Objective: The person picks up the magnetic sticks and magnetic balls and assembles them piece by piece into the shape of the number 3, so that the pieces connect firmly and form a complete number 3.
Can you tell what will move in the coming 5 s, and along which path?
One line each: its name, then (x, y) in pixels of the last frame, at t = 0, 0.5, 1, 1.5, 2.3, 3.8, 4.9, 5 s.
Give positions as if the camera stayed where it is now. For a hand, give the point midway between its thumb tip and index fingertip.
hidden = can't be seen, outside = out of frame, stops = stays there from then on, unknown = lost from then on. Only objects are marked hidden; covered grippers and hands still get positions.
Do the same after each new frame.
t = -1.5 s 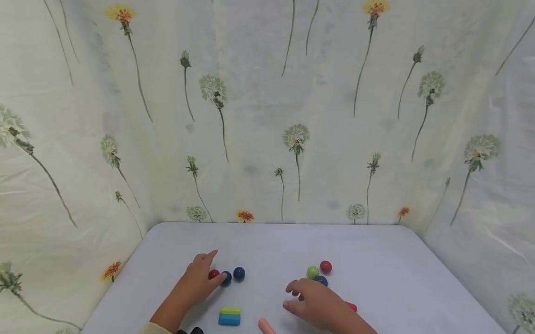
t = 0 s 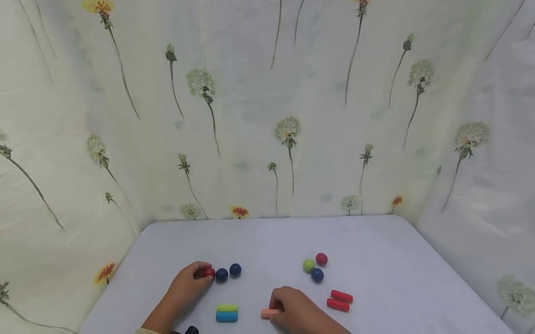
peach magnetic stick: (271, 314) (274, 303) (274, 290) (271, 283) stops
red magnetic ball: (209, 273) (208, 275) (208, 275) (208, 276) (211, 288) (240, 291) (255, 283) (256, 282)
left hand: (225, 268) (224, 269) (224, 271) (224, 273) (226, 287) (255, 289) (269, 279) (269, 279)
right hand: (277, 309) (281, 298) (282, 287) (282, 280) stops

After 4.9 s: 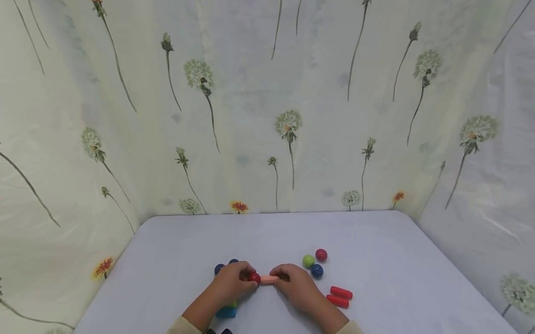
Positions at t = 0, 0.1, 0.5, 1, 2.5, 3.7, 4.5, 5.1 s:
dark blue magnetic ball: (317, 271) (317, 271) (317, 271) (317, 271) (318, 271) (295, 273) (285, 278) (285, 277)
right hand: (281, 275) (281, 275) (281, 274) (289, 265) (326, 267) (303, 270) (293, 273) (293, 273)

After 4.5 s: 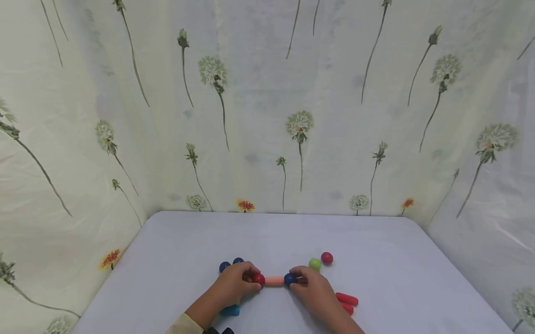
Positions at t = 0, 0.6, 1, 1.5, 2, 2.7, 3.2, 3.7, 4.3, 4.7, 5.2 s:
red magnetic stick: (347, 299) (347, 299) (347, 299) (347, 299) (347, 299) (347, 301) (346, 295) (341, 288) (327, 280) (321, 275) (308, 271)
right hand: (298, 275) (298, 274) (314, 271) (342, 280) (353, 290) (355, 299) (354, 294) (350, 288) (338, 280) (331, 276) (321, 271)

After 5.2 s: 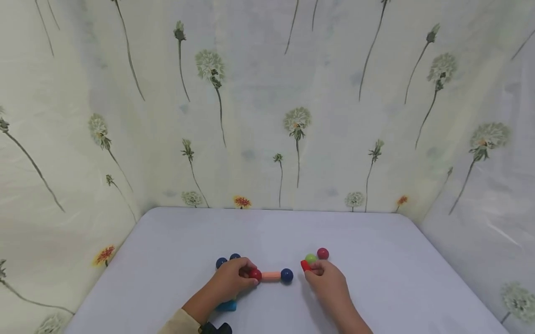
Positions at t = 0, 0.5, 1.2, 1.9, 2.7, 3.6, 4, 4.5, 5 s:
red magnetic stick: (307, 267) (299, 260) (289, 257) (285, 256) (285, 258) (285, 259) (285, 259) stops
left hand: (269, 273) (268, 273) (269, 273) (268, 272) (269, 273) (283, 275) (292, 275) stops
right hand: (317, 267) (309, 258) (299, 255) (294, 253) (295, 254) (295, 256) (295, 256) (298, 255) (319, 252)

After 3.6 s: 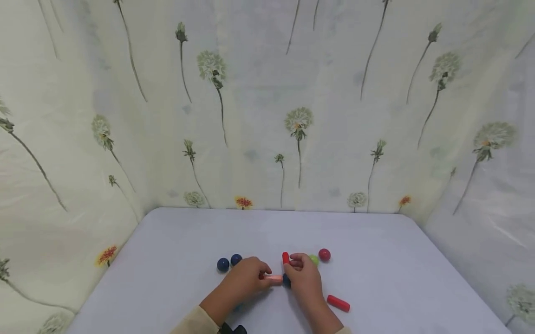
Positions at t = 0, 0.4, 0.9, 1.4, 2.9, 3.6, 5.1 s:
lime green magnetic ball: (313, 260) (313, 260) (313, 260) (314, 260) (309, 262) (298, 255) (288, 250)
right hand: (296, 256) (297, 256) (299, 255) (320, 253) (318, 258) (308, 250) (299, 244)

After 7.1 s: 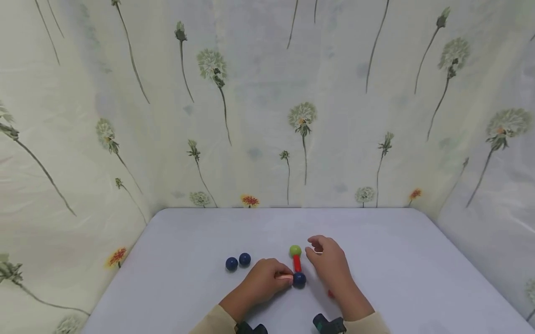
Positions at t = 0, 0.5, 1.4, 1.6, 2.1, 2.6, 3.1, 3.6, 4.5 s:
red magnetic stick: (331, 294) (331, 294) (337, 295) (337, 295) (337, 294) (332, 286) (317, 267) (305, 246) (296, 233)
right hand: (316, 242) (324, 268) (343, 294) (343, 294) (343, 293) (338, 285) (323, 267) (314, 245) (304, 233)

